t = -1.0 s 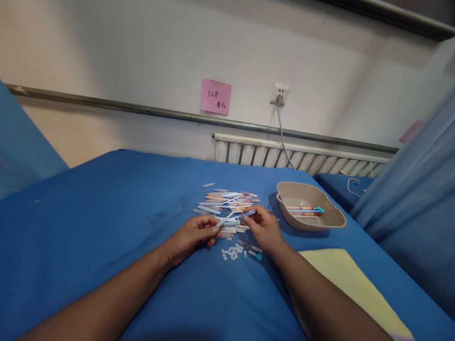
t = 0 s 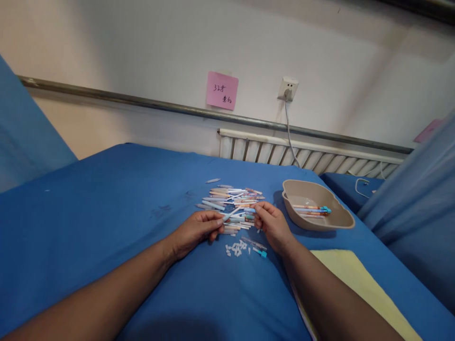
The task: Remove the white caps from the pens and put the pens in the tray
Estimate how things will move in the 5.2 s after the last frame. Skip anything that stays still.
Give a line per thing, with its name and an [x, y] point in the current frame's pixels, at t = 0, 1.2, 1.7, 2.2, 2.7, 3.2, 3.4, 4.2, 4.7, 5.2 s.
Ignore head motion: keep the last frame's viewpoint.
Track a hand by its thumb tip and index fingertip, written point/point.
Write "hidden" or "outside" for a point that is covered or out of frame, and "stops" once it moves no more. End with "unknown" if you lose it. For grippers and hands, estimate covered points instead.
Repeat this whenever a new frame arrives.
light blue pen with white refill: [226, 218] [226, 221] [228, 225] [224, 230] [224, 217] [228, 219] [224, 220] [231, 227] [232, 232] [218, 234]
blue pen barrel: [250, 210] [253, 217] [250, 221] [246, 226] [249, 219] [249, 220] [248, 220] [249, 219] [243, 225] [233, 216]
left hand: [227, 222]/[228, 224] [229, 226]/[231, 231] [231, 229]/[233, 230] [235, 235]/[236, 228] [229, 219]/[228, 214] [226, 214]/[225, 226] [230, 223]/[224, 221] [231, 234]/[230, 230] [238, 235]/[237, 240] [233, 220]/[230, 231]
right hand: [257, 207]/[253, 210] [248, 217]/[251, 217] [244, 224]/[244, 222] [239, 230]/[238, 228] [244, 222]/[243, 220] [244, 223]/[242, 220] [244, 223]/[243, 220] [241, 223]/[244, 220] [240, 228]/[244, 232] [265, 258]/[267, 253]

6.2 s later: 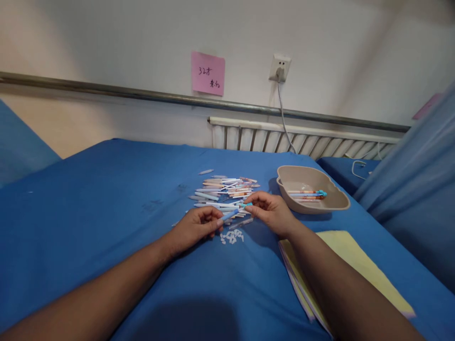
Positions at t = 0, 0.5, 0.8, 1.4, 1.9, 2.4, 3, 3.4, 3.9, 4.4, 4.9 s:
light blue pen with white refill: [220, 221] [219, 220] [219, 223] [221, 224] [223, 224] [223, 223] [224, 221] [224, 222] [225, 211] [309, 164] [304, 179]
blue pen barrel: [230, 215] [229, 215] [230, 217] [232, 218] [233, 218] [233, 218] [233, 216] [233, 216] [235, 202] [326, 158] [316, 178]
teal pen topper: [248, 205] [247, 206] [247, 208] [243, 211] [246, 211] [242, 210] [245, 208] [244, 210] [245, 194] [339, 152] [324, 177]
left hand: [227, 222]/[224, 222] [226, 223]/[223, 223] [226, 225]/[223, 224] [227, 225]/[224, 228] [228, 224]/[225, 232] [229, 225]/[224, 232] [228, 223]/[224, 230] [227, 223]/[225, 228] [229, 212]/[228, 221] [315, 166]/[306, 169] [305, 180]/[302, 180]
right hand: [245, 210]/[245, 208] [246, 211]/[244, 207] [246, 211]/[243, 207] [242, 214]/[243, 216] [249, 204]/[247, 221] [242, 209]/[248, 214] [252, 198]/[246, 208] [245, 203]/[247, 210] [250, 190]/[242, 199] [237, 206]/[236, 207] [237, 206]/[230, 197]

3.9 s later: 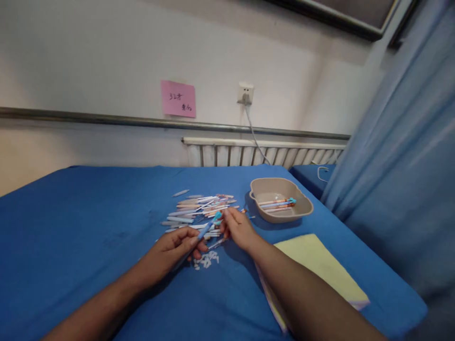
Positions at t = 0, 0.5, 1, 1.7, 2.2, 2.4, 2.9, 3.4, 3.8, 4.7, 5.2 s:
light blue pen with white refill: [200, 236] [274, 180] [278, 192] [277, 197] [277, 200] [277, 200] [280, 206] [280, 206] [280, 206] hidden hidden
blue pen barrel: [209, 225] [286, 175] [287, 190] [287, 195] [287, 197] [288, 197] [288, 205] [288, 205] [288, 205] hidden hidden
teal pen topper: [218, 216] [295, 169] [294, 188] [294, 195] [295, 196] [296, 195] [297, 203] [297, 203] [297, 203] hidden hidden
left hand: [203, 238]/[203, 247] [278, 183]/[272, 186] [278, 193]/[276, 193] [278, 196]/[276, 195] [279, 197]/[278, 197] [280, 194]/[279, 195] [221, 212]/[220, 209] [189, 224]/[193, 220] [187, 226]/[190, 224] [184, 248]/[189, 247] [194, 261]/[197, 258]
right hand: [225, 211]/[219, 221] [214, 229]/[213, 230] [214, 229]/[207, 220] [214, 234]/[205, 222] [216, 233]/[203, 220] [215, 233]/[204, 220] [236, 203]/[233, 206] [256, 250]/[257, 248] [227, 251]/[225, 250] [223, 241]/[222, 244] [219, 243]/[220, 245]

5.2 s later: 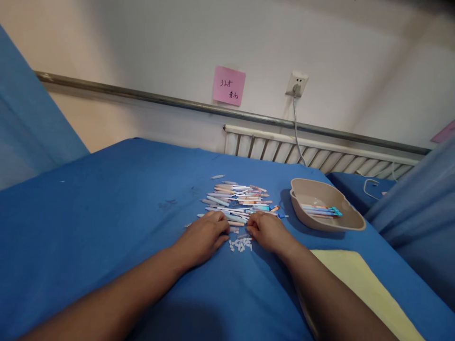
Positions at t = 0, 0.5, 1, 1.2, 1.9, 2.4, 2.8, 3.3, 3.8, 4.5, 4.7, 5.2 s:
pale pink pen: [233, 229] [221, 236] [208, 204] [211, 206] [216, 210] [207, 198] [206, 202] [207, 207] [205, 206] [206, 210] [204, 209] [206, 214]
left hand: [229, 236]/[230, 234] [221, 236]/[219, 238] [211, 206]/[209, 207] [213, 210]/[216, 208] [219, 213]/[220, 215] [208, 205]/[206, 204] [213, 202]/[210, 209] [220, 212]/[217, 217] [220, 209]/[219, 213] [210, 203]/[219, 210] [207, 203]/[212, 208] [210, 208]/[213, 207]
right hand: [250, 227]/[249, 229] [250, 227]/[249, 226] [252, 228]/[253, 229] [251, 228]/[252, 229] [250, 226]/[244, 223] [247, 222]/[242, 214] [246, 222]/[242, 215] [243, 223]/[242, 218] [251, 217]/[248, 213] [241, 220]/[240, 224] [245, 219]/[244, 221] [247, 219]/[245, 222]

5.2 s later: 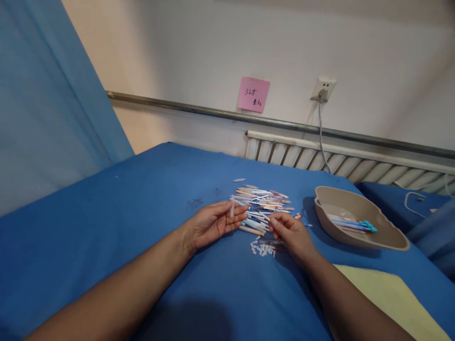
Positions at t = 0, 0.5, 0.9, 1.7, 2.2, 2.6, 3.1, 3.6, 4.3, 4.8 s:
pale pink pen: [232, 210] [233, 210] [235, 210] [237, 215] [244, 231] [253, 238] [248, 218] stops
white pen refill: [260, 216] [258, 214] [258, 213] [259, 220] [256, 234] [270, 237] [259, 208] [259, 211] [259, 213] [261, 218]
translucent pink pen barrel: hidden [271, 239] [271, 239] [271, 239] [271, 239] [271, 239] [271, 239] [271, 236] [282, 216] [284, 215]
left hand: [235, 205]/[238, 205] [243, 214]/[242, 213] [244, 214]/[244, 214] [244, 219]/[246, 218] [256, 236]/[258, 238] [261, 240]/[262, 248] [254, 218]/[255, 223] [253, 219]/[253, 218] [251, 217]/[248, 218] [254, 221]/[251, 221]
right hand: [270, 219]/[268, 223] [270, 218]/[268, 221] [270, 220]/[267, 222] [270, 222]/[266, 223] [265, 228]/[258, 218] [298, 213]/[268, 209] [287, 213]/[287, 215] [280, 239]/[272, 237] [290, 210]/[285, 217] [286, 212]/[285, 221]

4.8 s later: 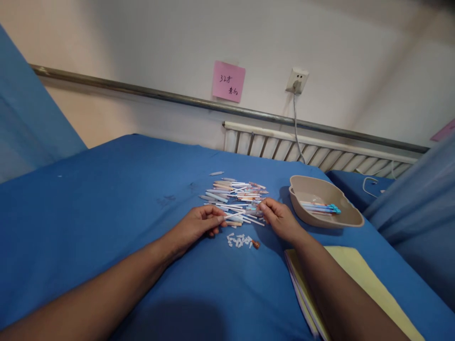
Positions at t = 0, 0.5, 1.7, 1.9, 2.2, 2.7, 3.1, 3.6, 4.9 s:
pale pink pen: [221, 218] [223, 219] [225, 218] [222, 218] [222, 219] [227, 221] [226, 217] [231, 211] [306, 196]
translucent pink pen barrel: [259, 209] [255, 209] [241, 221] [239, 221] [240, 223] [240, 224] [246, 221] [249, 208] [315, 198]
right hand: [261, 206]/[261, 214] [255, 210]/[254, 218] [243, 225]/[241, 225] [244, 225]/[241, 226] [243, 225]/[241, 227] [243, 226]/[241, 227] [242, 227]/[241, 219] [248, 217]/[247, 200] [314, 196]/[308, 192]

